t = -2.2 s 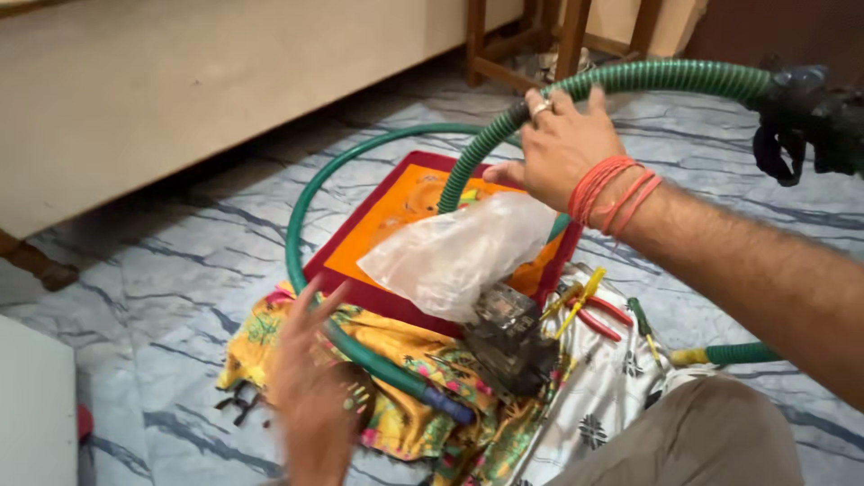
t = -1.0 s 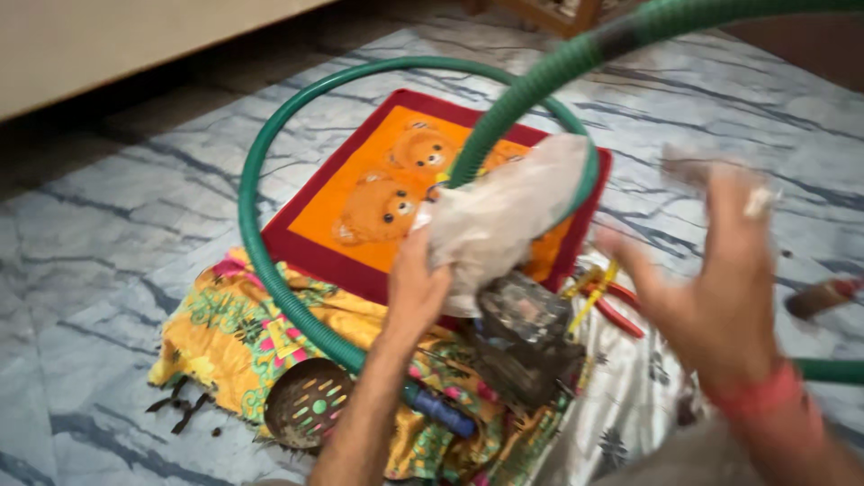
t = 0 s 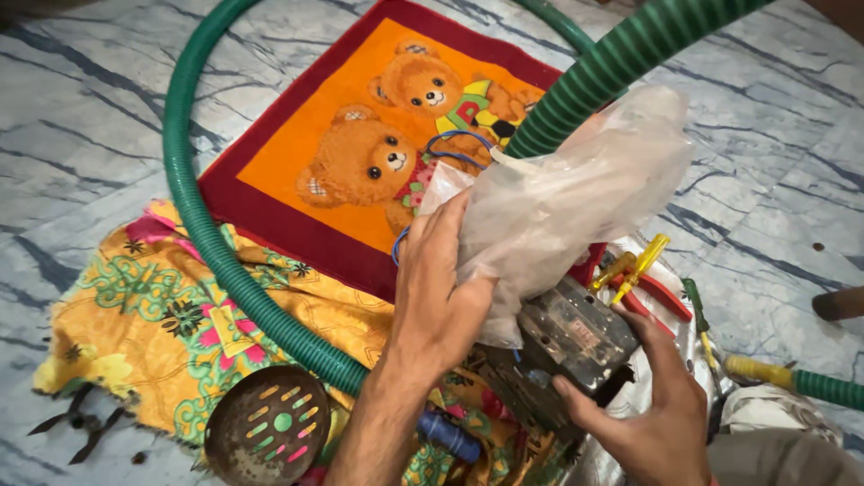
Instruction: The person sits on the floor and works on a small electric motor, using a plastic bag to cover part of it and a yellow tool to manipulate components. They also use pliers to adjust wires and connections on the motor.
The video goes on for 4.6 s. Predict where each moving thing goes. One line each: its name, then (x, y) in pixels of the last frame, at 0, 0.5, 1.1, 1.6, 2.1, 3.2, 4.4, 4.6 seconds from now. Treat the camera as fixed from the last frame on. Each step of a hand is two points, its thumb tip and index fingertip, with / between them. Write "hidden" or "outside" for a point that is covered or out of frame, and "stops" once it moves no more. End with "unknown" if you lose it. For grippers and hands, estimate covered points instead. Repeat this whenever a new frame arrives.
small electric motor: (560, 354) (568, 363) (576, 389) (555, 357) (584, 370) (561, 365) (554, 379) (547, 364)
translucent plastic bag: (564, 203) (566, 204) (563, 237) (577, 233) (560, 254) (551, 217) (535, 210) (532, 205)
green ribbed hose with black tape: (635, 47) (602, 83) (590, 172) (595, 170) (633, 162) (569, 105) (611, 43) (611, 43)
black terminal box cover: (578, 332) (577, 331) (565, 345) (548, 318) (548, 318) (563, 321) (581, 368) (582, 379)
left hand: (483, 272)/(463, 190) (503, 269)/(480, 196) (485, 278)/(511, 207) (494, 282)/(507, 206) (534, 313)/(503, 170) (515, 264)/(499, 183) (462, 245)/(431, 238) (468, 241)/(434, 233)
right hand: (564, 385)/(619, 313) (574, 400)/(608, 304) (577, 412)/(625, 323) (634, 347)/(687, 283) (574, 236)/(574, 205) (571, 372)/(608, 301) (590, 373)/(606, 297) (570, 388)/(607, 301)

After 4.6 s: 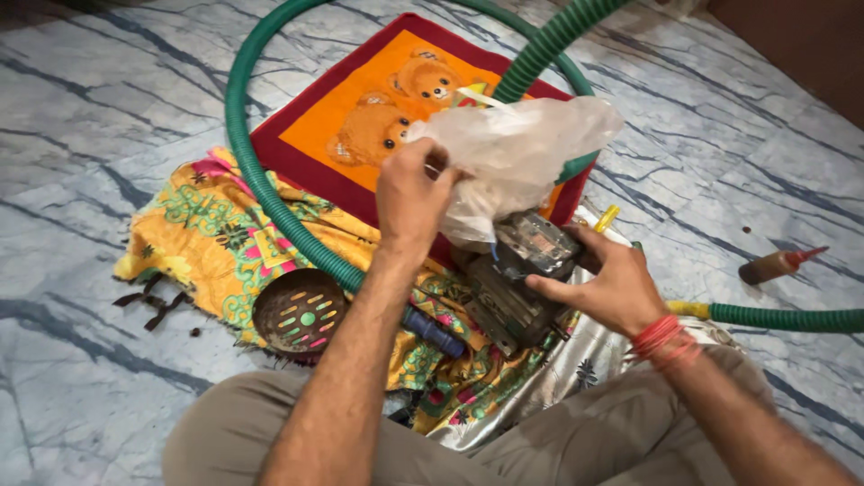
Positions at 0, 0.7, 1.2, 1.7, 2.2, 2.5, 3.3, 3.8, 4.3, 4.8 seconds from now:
small electric motor: (520, 279) (525, 278) (523, 274) (523, 274) (523, 271) (524, 276) (514, 293) (521, 289) (527, 292) (533, 296)
translucent plastic bag: (513, 155) (500, 141) (495, 137) (496, 138) (495, 135) (498, 138) (490, 131) (491, 152) stops
green ribbed hose with black tape: (560, 30) outside outside stops
black terminal box cover: (537, 243) (540, 222) (538, 222) (538, 223) (538, 221) (540, 223) (522, 214) (533, 230) (539, 238) (539, 240)
left hand: (466, 169)/(441, 162) (488, 210)/(471, 139) (488, 205)/(467, 137) (488, 199)/(470, 134) (490, 197)/(471, 132) (487, 199)/(472, 136) (492, 190)/(503, 169) (496, 249)/(496, 249) (495, 278)/(499, 257) (520, 281)/(510, 258)
right hand: (534, 284)/(565, 229) (561, 248)/(568, 214) (550, 246)/(566, 216) (554, 252)/(571, 214) (572, 237)/(573, 214) (572, 239)/(573, 214) (494, 224)/(519, 197) (511, 205)/(511, 204) (569, 268)/(546, 241) (561, 267)/(546, 238)

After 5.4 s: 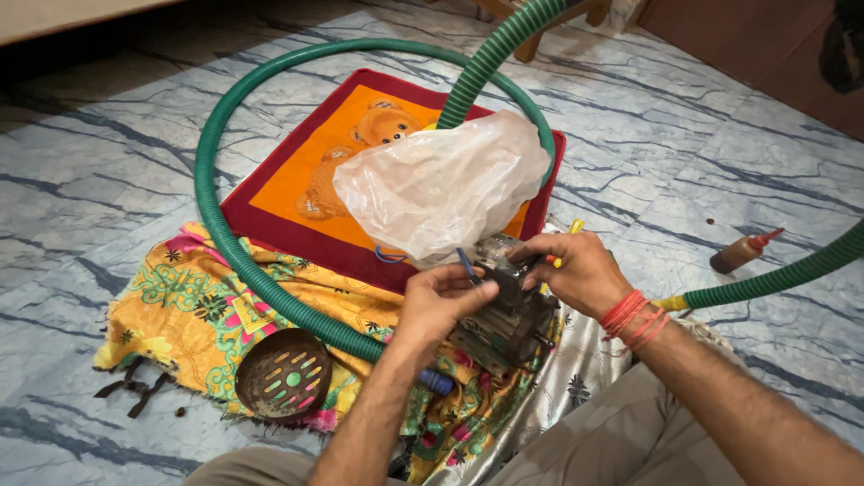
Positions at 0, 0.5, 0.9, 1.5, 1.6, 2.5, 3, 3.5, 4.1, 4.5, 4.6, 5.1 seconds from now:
left hand: (489, 291)/(479, 277) (482, 291)/(459, 271) (490, 306)/(488, 288) (487, 301)/(485, 280) (481, 292)/(470, 269) (462, 283)/(452, 284) (460, 286)/(456, 286) (476, 292)/(469, 286) (480, 305)/(468, 280) (480, 288)/(465, 270) stops
right hand: (527, 282)/(512, 256) (526, 283)/(512, 256) (528, 284)/(512, 260) (527, 283)/(512, 262) (527, 285)/(512, 261) (528, 290)/(511, 273) (528, 290)/(512, 273) (523, 296)/(511, 270) (525, 289)/(512, 268) (527, 275)/(512, 252) stops

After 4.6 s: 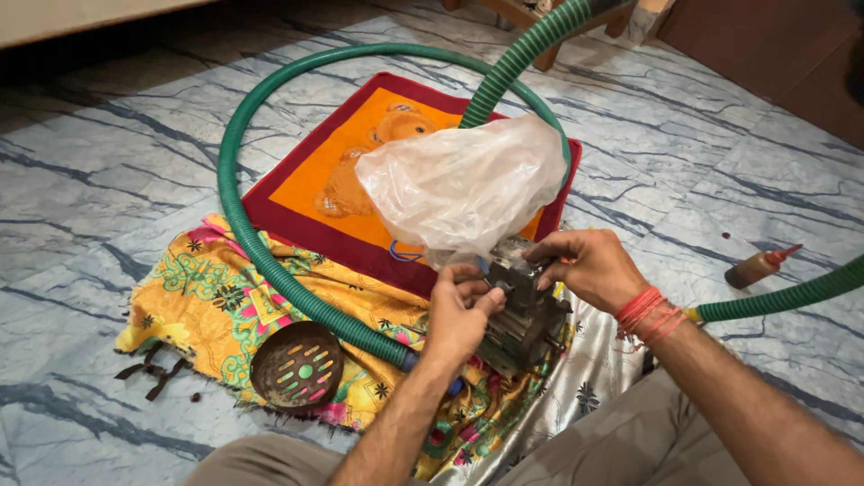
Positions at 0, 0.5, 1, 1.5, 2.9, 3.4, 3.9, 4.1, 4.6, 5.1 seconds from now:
small electric motor: (521, 316) (524, 316) (527, 320) (523, 319) (506, 283) (494, 256) (487, 246) (479, 243) (468, 233) (467, 241)
translucent plastic bag: (462, 182) (462, 182) (462, 182) (462, 182) (451, 157) (430, 152) (418, 155) (412, 154) (431, 167) (435, 175)
green ribbed hose with black tape: (547, 30) (547, 30) (547, 30) (547, 30) (530, 22) (584, 2) (555, 7) outside (579, 13) (527, 17)
green hose with blue end: (247, 105) (247, 105) (247, 105) (247, 105) (247, 105) (228, 114) (235, 113) (231, 98) (312, 78) (400, 91)
black terminal box cover: (516, 265) (516, 263) (520, 266) (517, 266) (513, 234) (490, 215) (479, 208) (471, 205) (459, 202) (452, 202)
left hand: (498, 293)/(478, 272) (501, 297)/(478, 271) (500, 291)/(479, 262) (502, 297)/(471, 266) (467, 245)/(459, 201) (432, 219)/(432, 192) (458, 237)/(429, 192) (450, 233)/(421, 192) (420, 197)/(411, 182) (430, 192)/(430, 185)
right hand: (547, 279)/(530, 257) (546, 276)/(527, 254) (541, 283)/(531, 259) (540, 283)/(530, 258) (537, 238)/(541, 214) (512, 202)/(520, 190) (495, 192)/(509, 181) (491, 190)/(498, 176) (455, 256)/(504, 211) (457, 289)/(494, 236)

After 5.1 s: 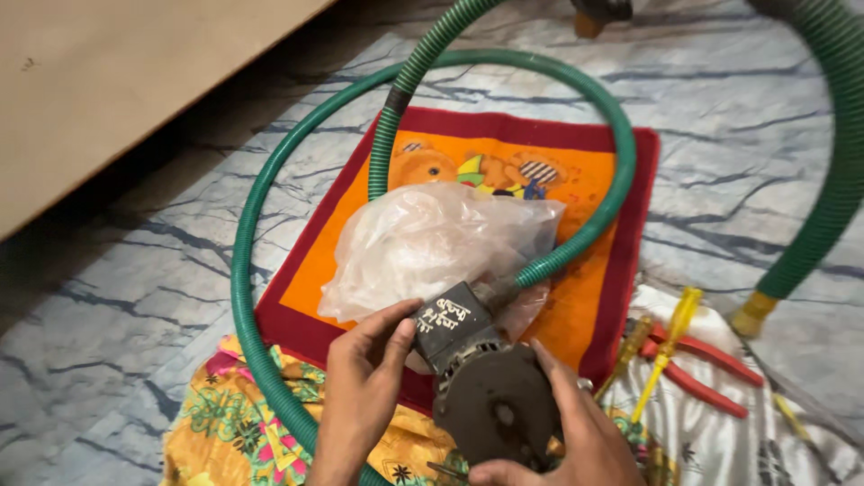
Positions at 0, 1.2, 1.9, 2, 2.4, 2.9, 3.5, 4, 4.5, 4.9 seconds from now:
small electric motor: (486, 378) (426, 379) (433, 394) (431, 395) (430, 394) (424, 393) (433, 384) (429, 385) (436, 398) (439, 418)
green ribbed hose with black tape: (452, 24) (407, 114) stops
black terminal box cover: (452, 321) (409, 335) (405, 352) (404, 352) (402, 352) (397, 352) (404, 343) (409, 341) (396, 357) (402, 368)
left hand: (412, 323)/(417, 301) (400, 309)/(351, 339) (399, 333)/(379, 365) (398, 332)/(379, 365) (395, 329)/(373, 363) (389, 335)/(357, 368) (400, 323)/(367, 363) (439, 320)/(394, 358) (411, 326)/(390, 349) (416, 336)/(397, 354)
right hand: (480, 469)/(538, 340) (442, 448)/(430, 417) (434, 468)/(423, 445) (431, 471)/(421, 449) (430, 474)/(418, 451) (436, 476)/(424, 442) (449, 463)/(435, 426) (447, 459)/(432, 430) (441, 479)/(428, 455) outside/(431, 476)

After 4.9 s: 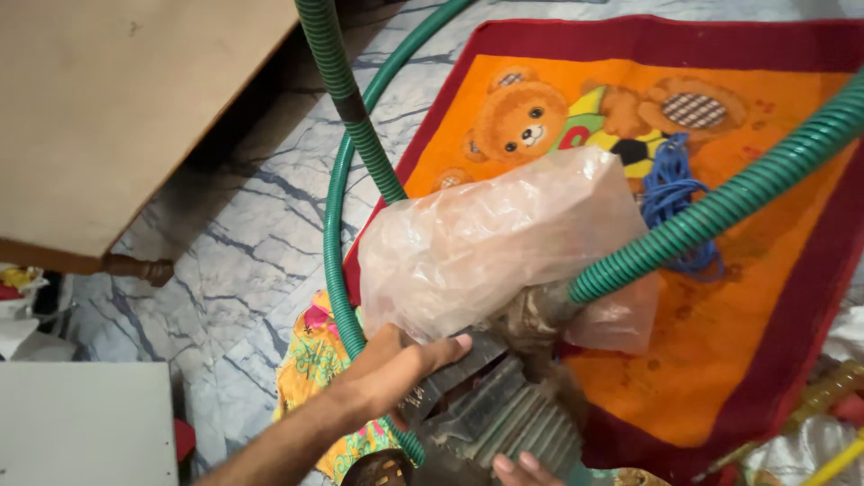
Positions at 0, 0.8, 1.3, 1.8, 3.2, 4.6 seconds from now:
small electric motor: (499, 418) (491, 424) (490, 434) (472, 445) (465, 456) (457, 446)
black terminal box cover: (452, 367) (481, 366) (477, 365) (435, 375) (428, 378) (422, 372)
left hand: (466, 339)/(453, 345) (463, 335)/(431, 360) (454, 333)/(437, 362) (452, 423)/(431, 375) (434, 413)/(408, 334) (429, 406)/(398, 332)
right hand: outside/(491, 467) (485, 485)/(504, 383) (496, 481)/(495, 384) outside/(497, 389) outside/(473, 395) outside/(474, 379)

